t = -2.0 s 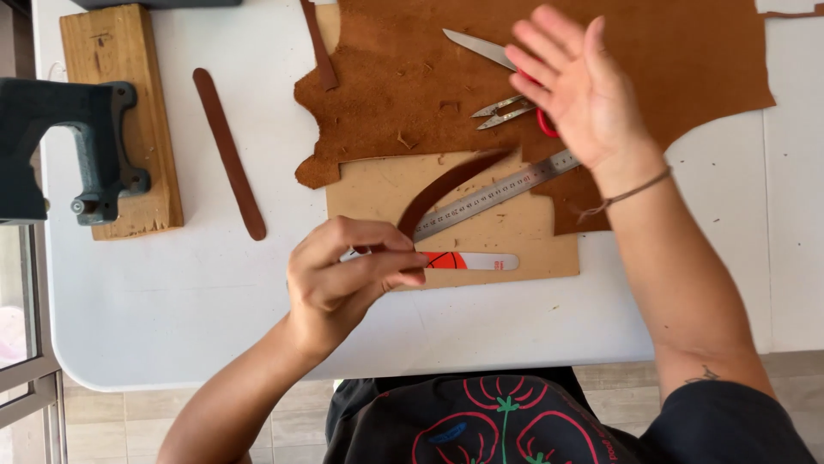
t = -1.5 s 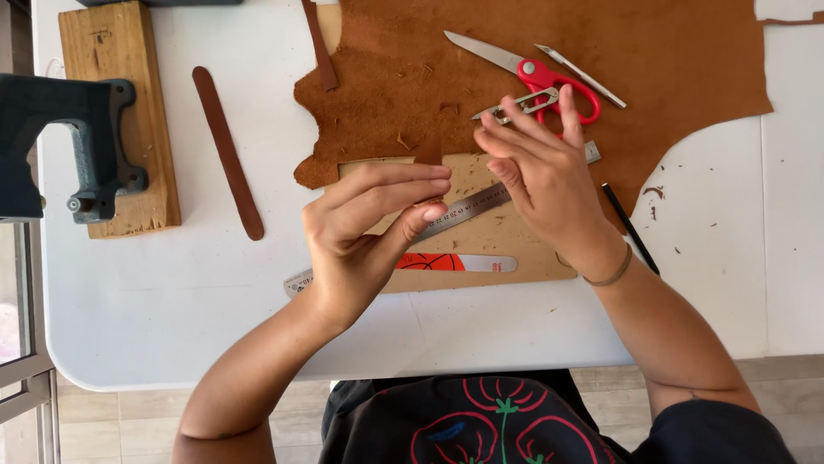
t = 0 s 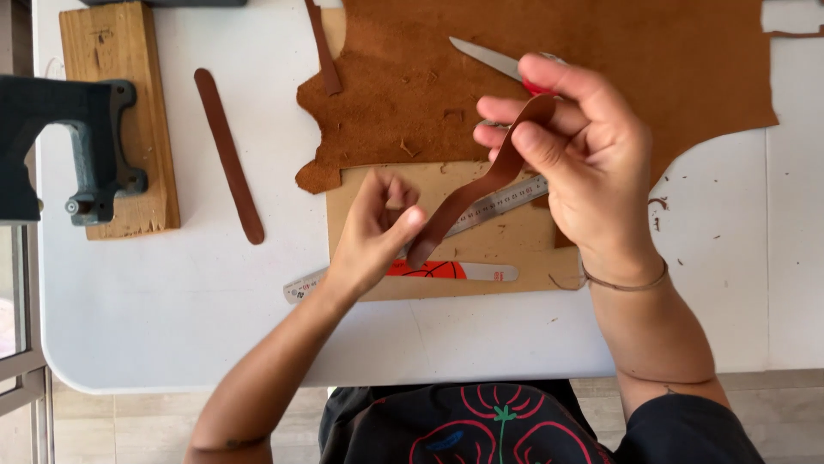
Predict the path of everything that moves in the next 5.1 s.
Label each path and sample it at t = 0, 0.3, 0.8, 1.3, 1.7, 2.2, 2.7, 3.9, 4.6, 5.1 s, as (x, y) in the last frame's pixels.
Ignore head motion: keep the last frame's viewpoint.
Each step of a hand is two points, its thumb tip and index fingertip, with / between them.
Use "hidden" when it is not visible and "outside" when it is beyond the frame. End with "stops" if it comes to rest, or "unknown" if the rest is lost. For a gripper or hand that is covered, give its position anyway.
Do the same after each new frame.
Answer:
brown leather strip with rounded ends: (483, 184) (506, 178) (563, 123) (531, 115) (508, 138) (501, 141) (485, 148) (519, 265) (365, 173) (229, 154)
left hand: (422, 203)/(390, 209) (489, 213)/(484, 233) (413, 184)/(415, 171) (368, 152)/(363, 140) (347, 188)/(363, 197) (343, 183)/(351, 197) (325, 158)/(331, 175) (534, 248)/(536, 220) (358, 249)/(351, 249) (241, 260)/(303, 295)
right hand: (522, 126)/(527, 70) (560, 112)/(563, 92) (711, 71)/(727, 59) (705, 84)/(727, 80) (678, 98)/(735, 42) (651, 95)/(717, 34) (675, 114)/(705, 68) (584, 254)/(615, 171) (362, 97)/(367, 95) (290, 55)/(263, 22)

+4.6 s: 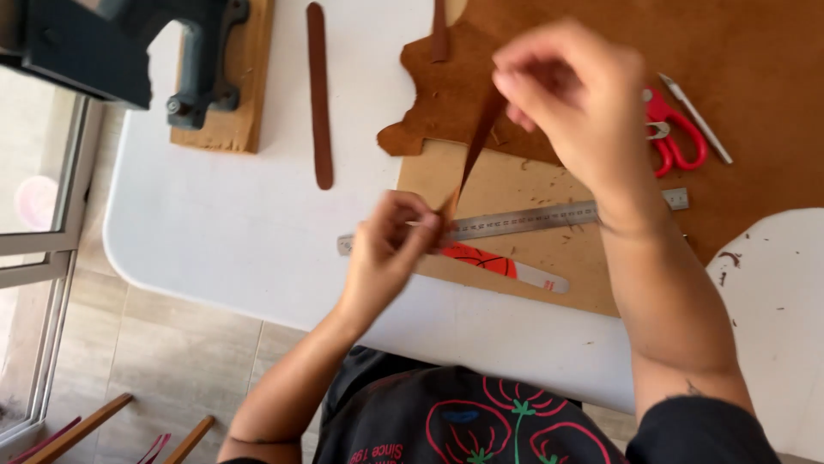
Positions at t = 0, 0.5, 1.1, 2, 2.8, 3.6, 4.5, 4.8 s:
brown leather strip with rounded ends: (474, 148) (334, 94) (330, 73) (347, 84) (353, 90) stops
brown leather strip with rounded ends: (319, 97) (319, 97) (315, 88) (313, 77) (320, 87) stops
metal thread snips: (657, 130) (657, 130) (657, 130) (657, 130) outside stops
red-handled scissors: (657, 113) (657, 113) (657, 113) (657, 113) (657, 113) (809, 123) outside outside
steel ruler: (512, 222) (512, 222) (512, 222) (512, 222) (512, 222) (512, 222) (516, 233) (605, 86)
left hand: (433, 220)/(425, 219) (318, 200)/(360, 250) (356, 161)/(313, 114) (363, 172)/(346, 111) (569, 126)/(552, 47) (558, 105)/(534, 17) (499, 137)/(519, 108) outside
right hand: (499, 70)/(505, 70) (408, 11)/outside (326, 152)/(315, 112) (340, 152)/(351, 75) (823, 188)/outside (776, 159)/(823, 135) (589, 216)/(583, 210) (669, 103)/(662, 101)

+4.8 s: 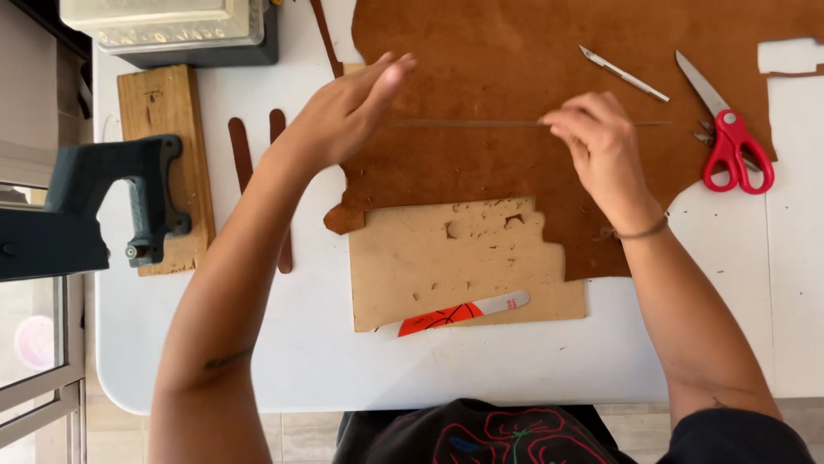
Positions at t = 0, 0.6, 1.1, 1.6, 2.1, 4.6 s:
steel ruler: (496, 124) (471, 124) (505, 185) (493, 189) (526, 172) (542, 116)
left hand: (398, 71)/(416, 61) (474, 88)/(478, 40) (473, 86)/(477, 43) (479, 100)/(477, 40) (480, 86)/(477, 36) (354, 396)/(376, 373)
right hand: (553, 122)/(547, 123) (505, 120)/(487, 119) (530, 179)/(518, 179) (537, 181)/(513, 182) (549, 162)/(534, 167) (610, 122)/(623, 86)

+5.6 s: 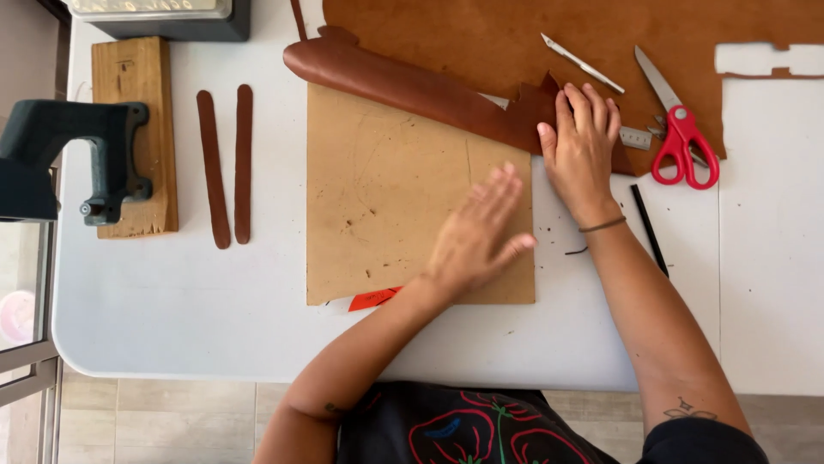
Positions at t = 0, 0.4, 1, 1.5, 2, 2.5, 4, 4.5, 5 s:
large brown leather hide: (509, 49) outside stops
orange and white nail file: (377, 298) (407, 294) (673, 199) (662, 221) stops
tan cutting board: (418, 187) (423, 188) (389, 228) (373, 262) (366, 343) (421, 290) outside outside outside
left hand: (523, 233)/(509, 176) (341, 261)/(299, 241) (319, 310)/(286, 273) (301, 353)/(274, 319) (262, 371)/(274, 396) (304, 298)/(313, 275) (749, 158)/(734, 149) (773, 170)/(757, 152) (791, 151)/(763, 136)
right hand: (546, 121)/(561, 93) (449, 300)/(448, 272) (664, 259)/(683, 244) (504, 334)/(519, 290) (500, 346)/(496, 314) (593, 259)/(577, 221) outside outside outside

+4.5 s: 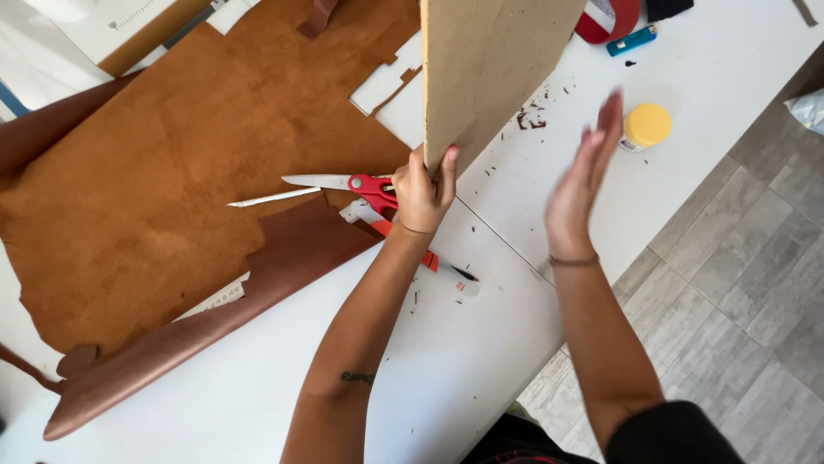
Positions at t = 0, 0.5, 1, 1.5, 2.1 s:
tan cutting board: (489, 52) (460, 58) (464, 59) (442, 18) (411, 3)
left hand: (452, 152)/(433, 148) (435, 148)/(416, 147) (432, 160)/(420, 159) (418, 155)/(410, 148) (401, 144)/(397, 147)
right hand: (600, 136)/(622, 97) (550, 62)/(584, 42) (515, 57)/(563, 8) (456, 124)/(504, 53) (534, 73)/(580, 45)

